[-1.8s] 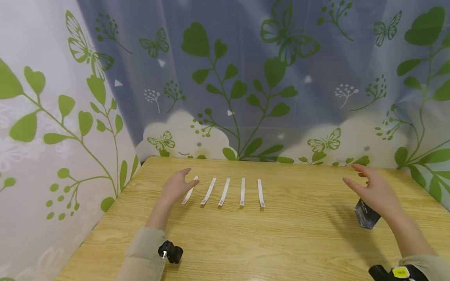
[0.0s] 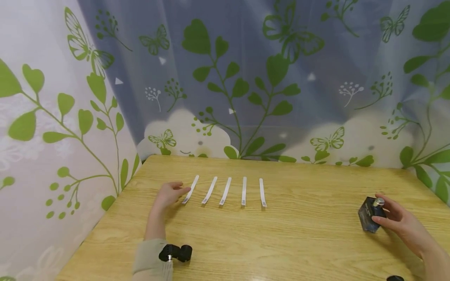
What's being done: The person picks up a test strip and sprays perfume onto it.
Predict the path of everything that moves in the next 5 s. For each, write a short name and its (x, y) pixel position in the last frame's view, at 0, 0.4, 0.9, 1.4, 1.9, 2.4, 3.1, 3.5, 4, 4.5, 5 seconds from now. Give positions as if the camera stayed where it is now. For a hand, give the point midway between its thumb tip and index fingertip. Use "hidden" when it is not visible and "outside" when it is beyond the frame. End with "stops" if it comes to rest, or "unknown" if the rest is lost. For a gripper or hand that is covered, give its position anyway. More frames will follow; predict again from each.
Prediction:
white paper test strip: (191, 190) (192, 189) (192, 189) (195, 188) (195, 189) (195, 188) (195, 186) (190, 187) (190, 184) (198, 184) (212, 185)
dark glass perfume bottle: (371, 215) (371, 215) (371, 215) (370, 216) (371, 216) (370, 216) (368, 212) (373, 207) (372, 202) (369, 200) (354, 203)
left hand: (188, 184) (188, 186) (189, 190) (189, 193) (188, 194) (187, 195) (186, 193) (183, 192) (185, 189) (194, 188) (206, 188)
right hand: (366, 199) (366, 199) (365, 200) (365, 200) (365, 201) (363, 201) (364, 200) (369, 194) (366, 188) (364, 181) (345, 185)

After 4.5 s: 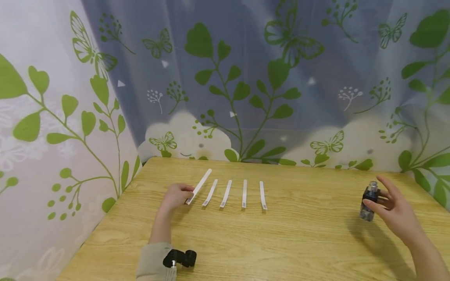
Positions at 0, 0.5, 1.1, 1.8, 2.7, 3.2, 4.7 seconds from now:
white paper test strip: (199, 186) (213, 187) (228, 189) (244, 193) (259, 194) (261, 196) (262, 197)
dark glass perfume bottle: (369, 202) (354, 205) (342, 201) (324, 203) (307, 203) (303, 204) (307, 203)
left hand: (195, 190) (207, 190) (222, 192) (236, 196) (249, 197) stops
right hand: (363, 184) (345, 187) (332, 185) (314, 190) (296, 190) stops

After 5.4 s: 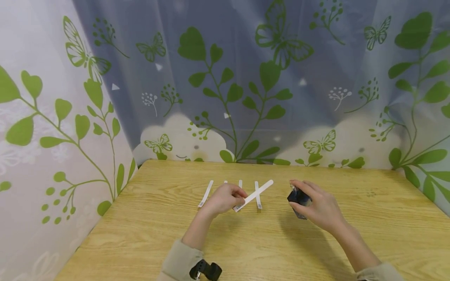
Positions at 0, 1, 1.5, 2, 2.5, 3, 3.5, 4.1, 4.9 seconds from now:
white paper test strip: (255, 195) (255, 196) (253, 195) (252, 195) (245, 189) (234, 187) (218, 183) (200, 177) (189, 177)
left hand: (245, 197) (245, 198) (244, 197) (243, 196) (237, 192) (225, 192) (212, 188) (196, 184) (187, 183)

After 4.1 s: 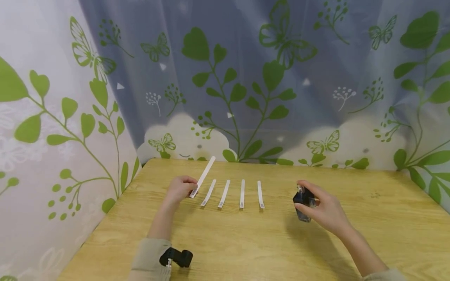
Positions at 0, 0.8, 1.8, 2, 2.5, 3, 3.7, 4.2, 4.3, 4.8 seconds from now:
white paper test strip: (203, 176) (187, 177) (180, 185) (179, 186) (181, 189) (184, 192) (186, 187) stops
left hand: (199, 183) (190, 182) (182, 189) (182, 191) (182, 193) (183, 193) (184, 184) (198, 183) (200, 183) (205, 185)

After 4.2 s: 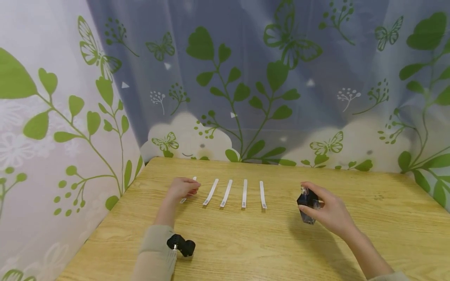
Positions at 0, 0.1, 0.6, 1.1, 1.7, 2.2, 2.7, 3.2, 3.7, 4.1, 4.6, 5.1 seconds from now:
white paper test strip: (212, 192) (212, 192) (212, 192) (212, 192) (214, 190) (217, 191) (218, 191) (213, 189) (213, 185) (217, 183) (226, 182) (240, 185)
left hand: (201, 182) (203, 182) (208, 184) (209, 190) (210, 195) (209, 197) (208, 196) (208, 191) (209, 188) (214, 188) (222, 186) (235, 189)

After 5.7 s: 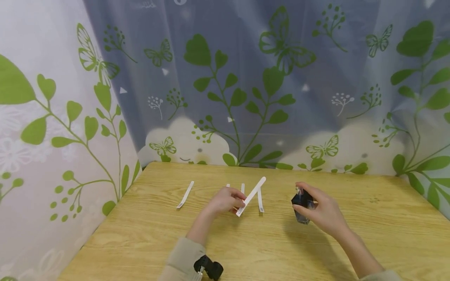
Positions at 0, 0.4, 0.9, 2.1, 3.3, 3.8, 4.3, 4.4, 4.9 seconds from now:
white paper test strip: (251, 196) (257, 199) (264, 201) stops
left hand: (245, 200) (251, 203) (256, 204) stops

